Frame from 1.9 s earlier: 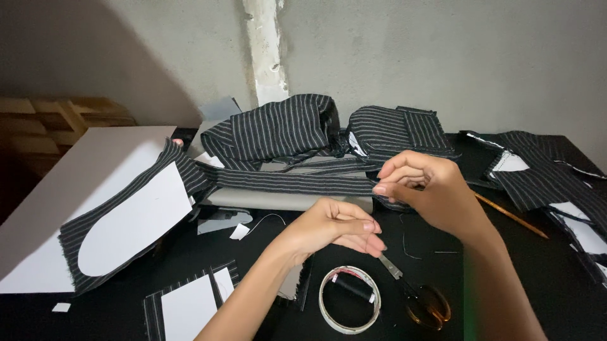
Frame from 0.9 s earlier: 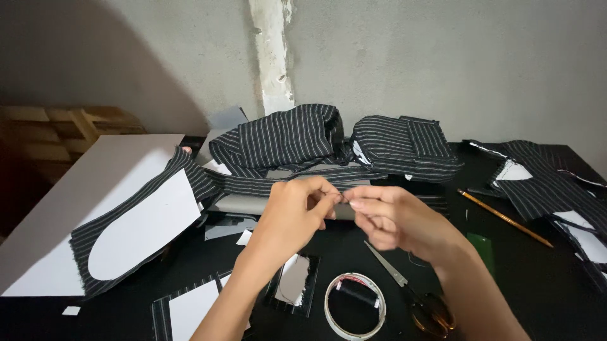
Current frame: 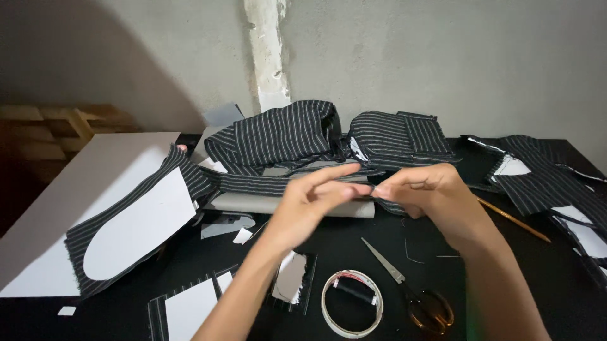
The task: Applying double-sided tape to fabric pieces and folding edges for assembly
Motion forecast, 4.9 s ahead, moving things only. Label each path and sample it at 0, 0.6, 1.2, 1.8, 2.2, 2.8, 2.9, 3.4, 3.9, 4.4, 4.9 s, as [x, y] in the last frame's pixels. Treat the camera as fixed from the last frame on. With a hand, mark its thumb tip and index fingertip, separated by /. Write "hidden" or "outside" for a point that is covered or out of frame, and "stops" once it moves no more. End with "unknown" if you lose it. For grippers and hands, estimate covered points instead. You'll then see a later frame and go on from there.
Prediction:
scissors with amber handles: [412, 291] [412, 291] [415, 290] [439, 293] [443, 287] [436, 288] [437, 288] [437, 287] [439, 286] [415, 283] [411, 286]
needle with black thread: [373, 191] [366, 206] hidden hidden hidden hidden hidden hidden hidden hidden [347, 217]
left hand: [354, 195]/[358, 167] [373, 224]/[379, 212] [362, 231]/[376, 201] [355, 233]/[368, 200] [355, 242]/[371, 211] [354, 248]/[373, 219] [354, 247]/[373, 218] [353, 247]/[372, 219] [348, 242]/[367, 212] [343, 195]/[357, 196] [344, 225]/[350, 187]
right hand: [383, 193]/[375, 197] [376, 186]/[372, 181] [421, 319]/[423, 300] [466, 313]/[448, 290] [456, 324]/[431, 287] [446, 317]/[429, 289] [445, 320]/[433, 291] [446, 322]/[433, 292] [449, 315]/[434, 291] [439, 299]/[415, 268] [352, 229]/[338, 216]

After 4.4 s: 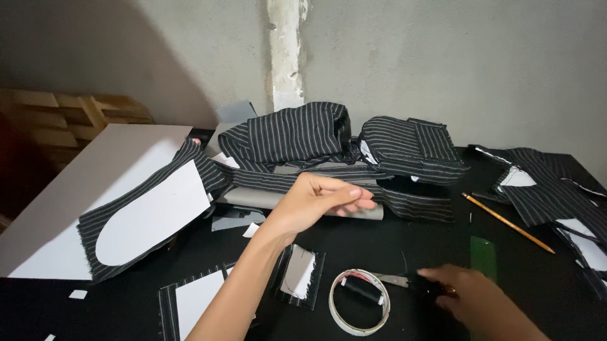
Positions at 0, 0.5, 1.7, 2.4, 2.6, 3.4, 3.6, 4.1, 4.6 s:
scissors with amber handles: [419, 285] [427, 275] stops
needle with black thread: hidden [362, 214] [380, 197] [369, 206] [369, 207] [384, 202] [389, 192] [390, 187] [383, 194]
left hand: [360, 192]/[371, 194] [360, 220]/[367, 184] [363, 184]/[373, 185] [360, 199]/[351, 206] [366, 202]/[349, 206] [384, 200]/[366, 195] [362, 186]/[339, 184] [347, 175]/[347, 139] [367, 195]/[369, 202]
right hand: [441, 302]/[419, 270] [366, 225]/[351, 213] [386, 202]/[384, 213] [376, 210]/[369, 211] [377, 210]/[369, 212] [390, 205]/[387, 209] [398, 196]/[396, 198] [393, 192]/[390, 198] [393, 199]/[386, 200]

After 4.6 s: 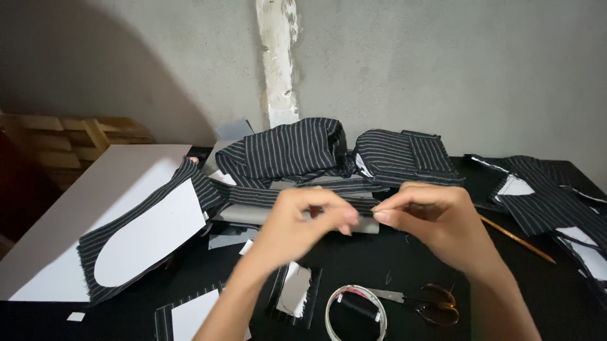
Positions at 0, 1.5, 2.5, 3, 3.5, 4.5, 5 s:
needle with black thread: [371, 211] [430, 210] hidden hidden hidden hidden hidden
left hand: [353, 213]/[356, 220] [51, 143]/[56, 151] [195, 199]/[181, 204] [302, 201]/[299, 207] [208, 168]/[214, 186] [249, 193]/[260, 219] [232, 204]/[230, 229]
right hand: [381, 215]/[374, 216] [444, 204]/[432, 213] [536, 142]/[522, 143] [521, 157]/[524, 150] unknown

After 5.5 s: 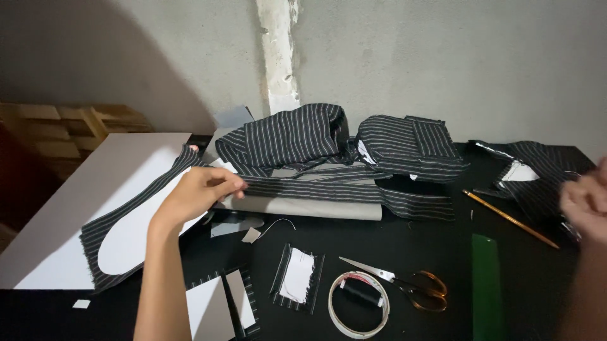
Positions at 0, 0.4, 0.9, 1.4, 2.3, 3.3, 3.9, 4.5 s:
needle with black thread: hidden hidden [338, 210] [350, 204] [349, 208] [376, 195] [393, 202] [453, 208]
left hand: [242, 181]/[247, 193] [299, 158]/[332, 159] [322, 191]/[327, 163] [339, 215]/[344, 179] [317, 219]/[337, 185] [370, 233]/[375, 220] [225, 161]/[223, 162] [111, 166]/[120, 164]
right hand: outside [347, 227]/[332, 196] [352, 212]/[337, 214] [364, 205]/[353, 209] [363, 210]/[351, 209] [389, 192]/[374, 196] [407, 199]/[399, 211] [463, 205]/[455, 211]

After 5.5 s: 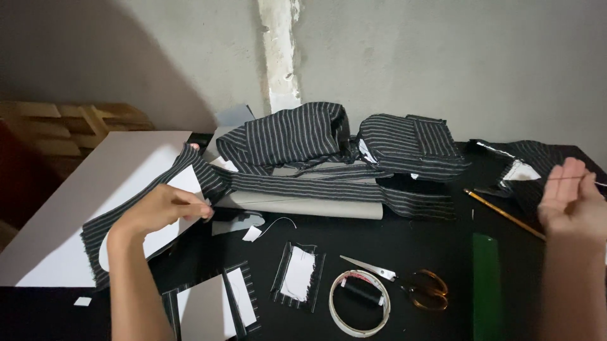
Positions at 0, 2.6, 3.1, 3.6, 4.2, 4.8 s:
roll of double-sided tape: [359, 303] [359, 303] [366, 280] [362, 263] stops
spool of black thread: [363, 290] [363, 290] [363, 292] [361, 253] stops
small striped fabric piece with white backing: [298, 275] [299, 280] [315, 286] [345, 331] stops
needle with black thread: [565, 178] hidden hidden hidden [354, 338] [352, 340]
left hand: [208, 208]/[210, 215] [296, 264]/[295, 246] [306, 259]/[304, 238] [336, 306]/[323, 282] [329, 301]/[333, 291] [332, 305]/[331, 308]

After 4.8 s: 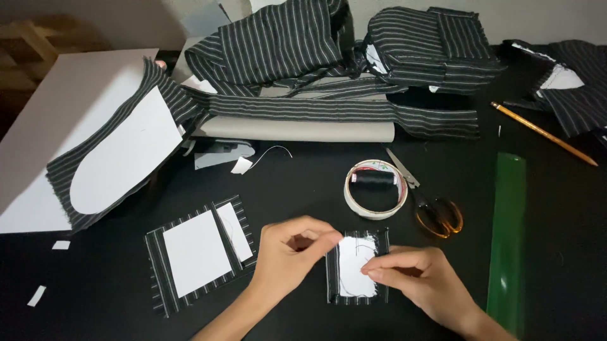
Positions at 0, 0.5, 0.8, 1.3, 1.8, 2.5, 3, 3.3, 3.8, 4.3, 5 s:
small striped fabric piece with white backing: [358, 267] [353, 273] [351, 277] [357, 282] [366, 292] [368, 288] [369, 292] [364, 294] [364, 294] [367, 291] [361, 276]
needle with black thread: [361, 270] [356, 280] [354, 284] [388, 242] [375, 255] [371, 253] hidden hidden hidden hidden hidden
left hand: [340, 237]/[339, 240] [334, 228]/[321, 258] [340, 236]/[312, 261] [348, 250]/[349, 258] [364, 255]/[362, 262] [355, 251]/[358, 254] [356, 257]/[358, 259] [356, 258]/[358, 262] [357, 260]/[358, 262] [357, 265]/[353, 269] [353, 254]/[355, 252]
right hand: [370, 274]/[361, 273] [366, 281]/[355, 280] [364, 285]/[353, 285] [400, 249]/[388, 245] [382, 263]/[380, 263] [377, 257]/[374, 255] [380, 267]/[381, 285] [376, 272]/[381, 288] [380, 270]/[387, 289] [375, 264]/[382, 281] [372, 273]/[367, 272]

